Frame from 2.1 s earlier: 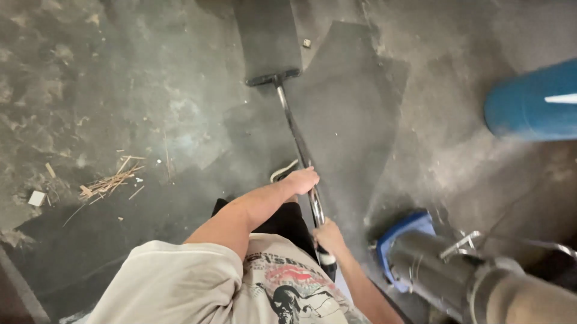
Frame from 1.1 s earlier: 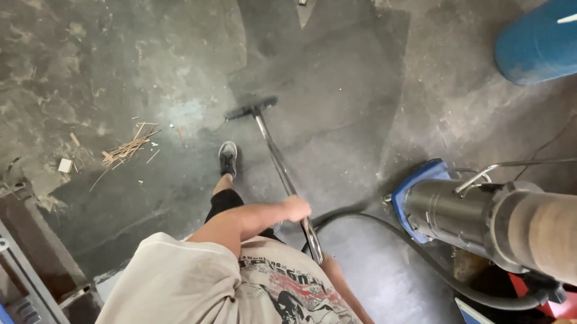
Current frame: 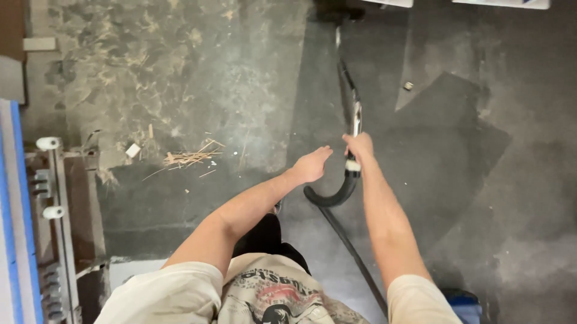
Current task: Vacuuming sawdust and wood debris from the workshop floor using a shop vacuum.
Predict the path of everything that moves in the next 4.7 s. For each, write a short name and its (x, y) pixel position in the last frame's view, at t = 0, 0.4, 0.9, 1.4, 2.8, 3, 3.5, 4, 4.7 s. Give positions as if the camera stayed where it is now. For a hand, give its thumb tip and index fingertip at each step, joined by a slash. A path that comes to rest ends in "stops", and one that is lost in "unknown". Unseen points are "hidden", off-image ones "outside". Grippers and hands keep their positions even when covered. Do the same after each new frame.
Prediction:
chrome vacuum wand with black floor head and hose: (348, 83) (341, 192) (317, 313) (296, 244) (276, 221) (276, 272) outside (238, 230) (228, 151)
left hand: (321, 166)/(331, 152) (338, 239)/(357, 232) outside (303, 279)/(305, 281) (274, 260)/(294, 255) (281, 320)/(283, 316) outside (235, 272)/(246, 269) (188, 229)/(201, 212)
right hand: (344, 137)/(351, 146) (339, 270)/(341, 273) outside outside (265, 297)/(276, 299) outside outside (228, 309)/(237, 306) (229, 206)/(239, 212)

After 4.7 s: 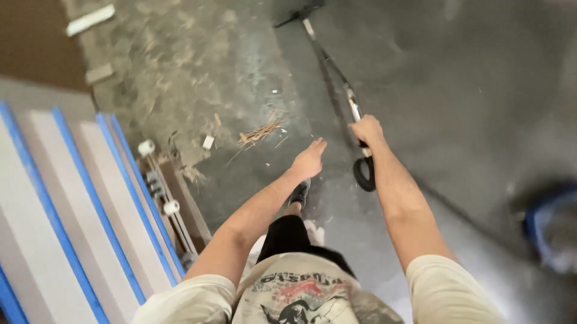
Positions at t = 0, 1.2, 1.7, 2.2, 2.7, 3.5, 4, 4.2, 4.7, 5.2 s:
chrome vacuum wand with black floor head and hose: (337, 72) outside outside outside outside outside outside outside outside outside
left hand: (320, 160)/(325, 142) outside outside outside outside outside outside outside outside outside
right hand: (352, 126)/(360, 131) outside outside outside outside outside outside outside outside outside

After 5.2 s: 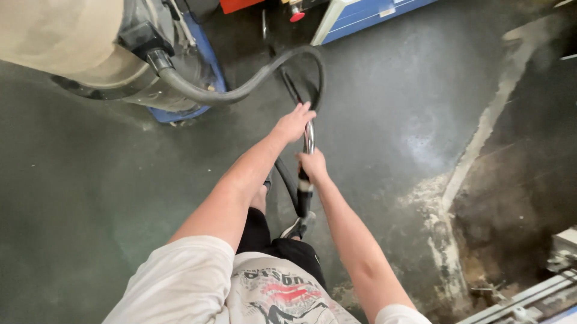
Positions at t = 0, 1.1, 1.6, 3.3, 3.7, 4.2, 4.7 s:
chrome vacuum wand with black floor head and hose: (292, 90) (268, 244) (161, 231) (406, 238) (482, 218) (519, 118) outside
left hand: (305, 128)/(315, 117) (312, 260)/(313, 259) (201, 231)/(205, 230) outside (503, 277)/(503, 275) (514, 158)/(499, 155) (572, 68)/(558, 51)
right hand: (297, 157)/(302, 157) (342, 309)/(357, 310) (225, 279)/(239, 272) outside outside (494, 185)/(491, 185) (563, 69)/(557, 73)

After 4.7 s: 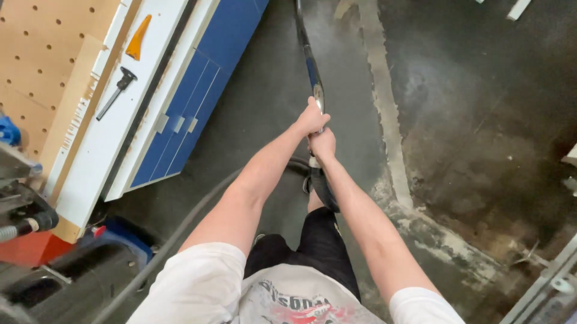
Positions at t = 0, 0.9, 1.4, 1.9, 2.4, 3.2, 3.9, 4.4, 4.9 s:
chrome vacuum wand with black floor head and hose: (310, 61) (289, 154) (261, 220) (275, 247) (283, 245) (276, 254) (366, 140) (366, 35) outside
left hand: (327, 121)/(310, 105) (318, 185)/(303, 177) (300, 242)/(286, 236) (313, 263)/(298, 258) (317, 249)/(312, 247) (323, 248)/(318, 246) (395, 172)/(380, 170) (364, 80)/(359, 81) (316, 43)/(314, 43)
right hand: (311, 138)/(313, 139) (321, 235)/(322, 233) (317, 295)/(317, 291) (343, 308)/(342, 299) (355, 311)/(355, 304) outside (391, 240)/(397, 240) (338, 118)/(342, 119) (286, 78)/(290, 80)

